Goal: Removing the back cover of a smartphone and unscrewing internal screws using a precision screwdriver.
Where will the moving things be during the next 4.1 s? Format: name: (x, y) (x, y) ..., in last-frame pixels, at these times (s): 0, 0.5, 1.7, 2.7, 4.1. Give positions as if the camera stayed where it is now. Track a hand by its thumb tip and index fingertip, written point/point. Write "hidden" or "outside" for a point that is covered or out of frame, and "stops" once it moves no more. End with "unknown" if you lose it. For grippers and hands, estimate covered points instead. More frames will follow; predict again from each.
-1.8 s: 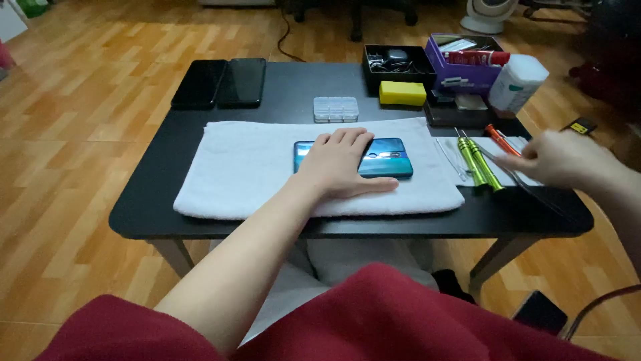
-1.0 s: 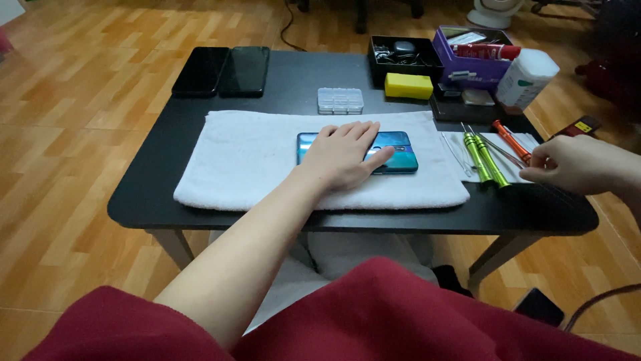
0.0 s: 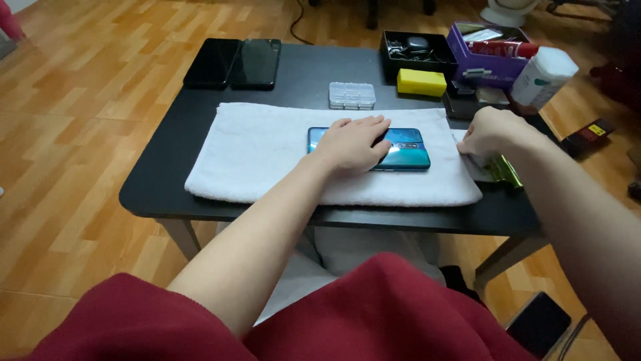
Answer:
thin metal pry tool: (467, 156) (474, 114) (339, 176) hidden (337, 189)
left hand: (387, 141)/(390, 120) (375, 135)/(387, 112) (327, 150)/(328, 125) (326, 148)/(329, 126) (324, 145)/(331, 125)
right hand: (458, 149)/(466, 149) (468, 106)/(478, 90) (317, 169)/(322, 171) (319, 178)/(319, 184) (325, 185)/(330, 190)

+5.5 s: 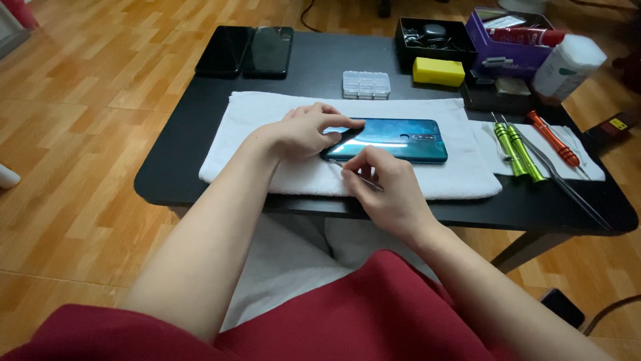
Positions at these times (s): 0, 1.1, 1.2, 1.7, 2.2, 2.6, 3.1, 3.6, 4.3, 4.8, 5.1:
thin metal pry tool: (363, 178) (362, 178) (362, 178) (361, 178) (370, 176) (383, 175) (406, 174) (439, 175) (451, 177) (468, 178) (477, 179)
left hand: (337, 133)/(360, 124) (338, 134)/(360, 125) (337, 133)/(358, 125) (336, 131)/(357, 126) (338, 134)/(359, 126) (339, 134)/(358, 128) (339, 135)/(358, 128) (337, 134)/(356, 127) (336, 137)/(361, 127) (344, 129)/(360, 131) (382, 140)/(361, 130)
right hand: (346, 172)/(346, 169) (345, 172)/(344, 168) (346, 172)/(344, 168) (347, 174)/(345, 168) (356, 173)/(357, 169) (368, 175)/(369, 169) (390, 177)/(392, 170) (419, 176)/(421, 168) (436, 179)/(432, 174) (452, 180)/(451, 176) (460, 179)/(460, 174)

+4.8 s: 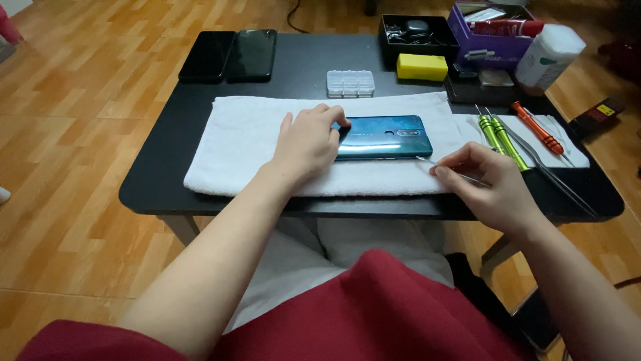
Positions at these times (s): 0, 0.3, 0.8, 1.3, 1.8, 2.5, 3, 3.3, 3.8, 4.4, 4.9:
thin metal pry tool: (454, 171) (462, 172) (474, 158) (467, 138) (464, 131) (469, 106) (434, 115) (430, 115) (427, 114) (439, 122) (453, 124)
left hand: (330, 128)/(346, 130) (368, 138)/(347, 129) (370, 141)/(347, 131) (370, 142)/(346, 132) (370, 141)/(348, 129) (373, 143)/(356, 118) (374, 139)/(372, 121) (372, 138)/(371, 122) (389, 150)/(372, 118) stops
right hand: (438, 174)/(438, 170) (446, 173)/(446, 168) (455, 162)/(456, 158) (457, 142)/(455, 138) (454, 135)/(451, 130) (453, 108)/(449, 108) (417, 114)/(413, 116) (417, 113)/(413, 119) (413, 113)/(411, 121) (427, 121)/(424, 130) (442, 125)/(434, 130)

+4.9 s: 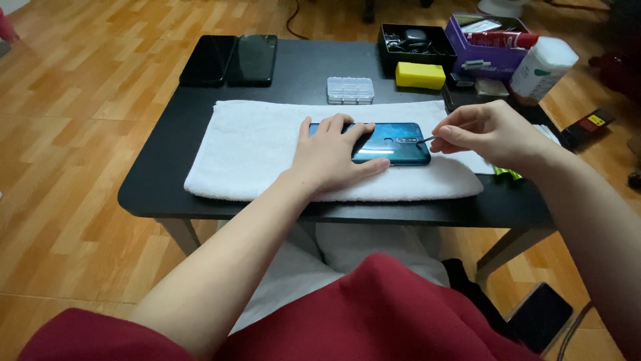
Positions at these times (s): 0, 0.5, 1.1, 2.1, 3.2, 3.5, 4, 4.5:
thin metal pry tool: (450, 132) (455, 130) (452, 118) (422, 111) (449, 112) (452, 115) stops
right hand: (440, 133)/(432, 138) (439, 132)/(434, 136) (438, 117)/(435, 121) (404, 104)/(408, 122) (434, 103)/(433, 116) (442, 102)/(436, 116) (446, 101)/(438, 117) (447, 98)/(439, 116)

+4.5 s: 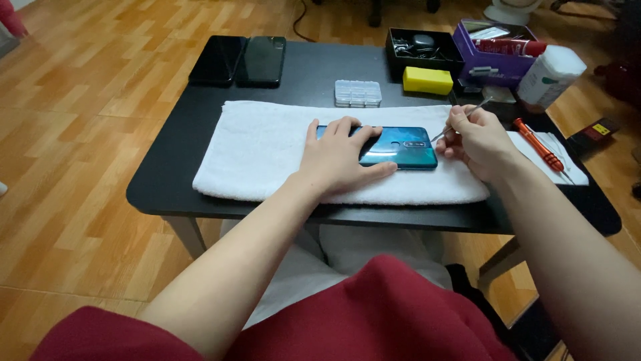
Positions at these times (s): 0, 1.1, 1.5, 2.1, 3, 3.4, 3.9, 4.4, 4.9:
thin metal pry tool: (462, 119) (457, 115) (457, 114) (455, 109) (439, 95) (438, 96) (438, 97) (432, 95) (423, 93)
right hand: (454, 105)/(446, 121) (454, 101)/(443, 119) (452, 102)/(441, 121) (451, 98)/(437, 115) (428, 90)/(428, 110) (426, 92)/(427, 113) (425, 92)/(427, 112) (419, 91)/(422, 110) (412, 95)/(415, 111)

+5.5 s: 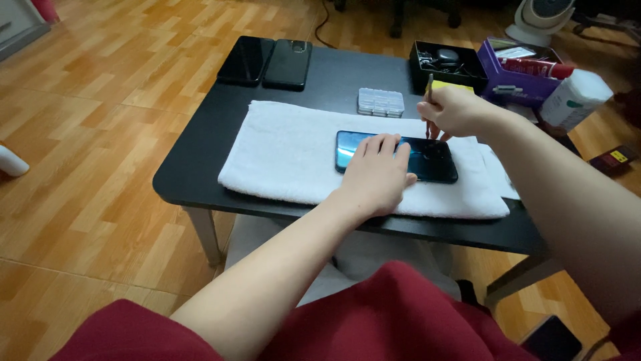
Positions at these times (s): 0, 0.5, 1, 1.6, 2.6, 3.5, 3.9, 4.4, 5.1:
thin metal pry tool: (429, 106) (415, 105) (401, 102) (392, 104) (377, 104) (345, 100) (341, 97) (338, 96) (335, 98)
right hand: (419, 108)/(421, 122) (406, 108)/(408, 120) (394, 105)/(395, 119) (387, 105)/(388, 118) (373, 104)/(373, 120) (342, 100)/(345, 116) (337, 97)/(336, 115) (333, 98)/(331, 115) (331, 100)/(331, 115)

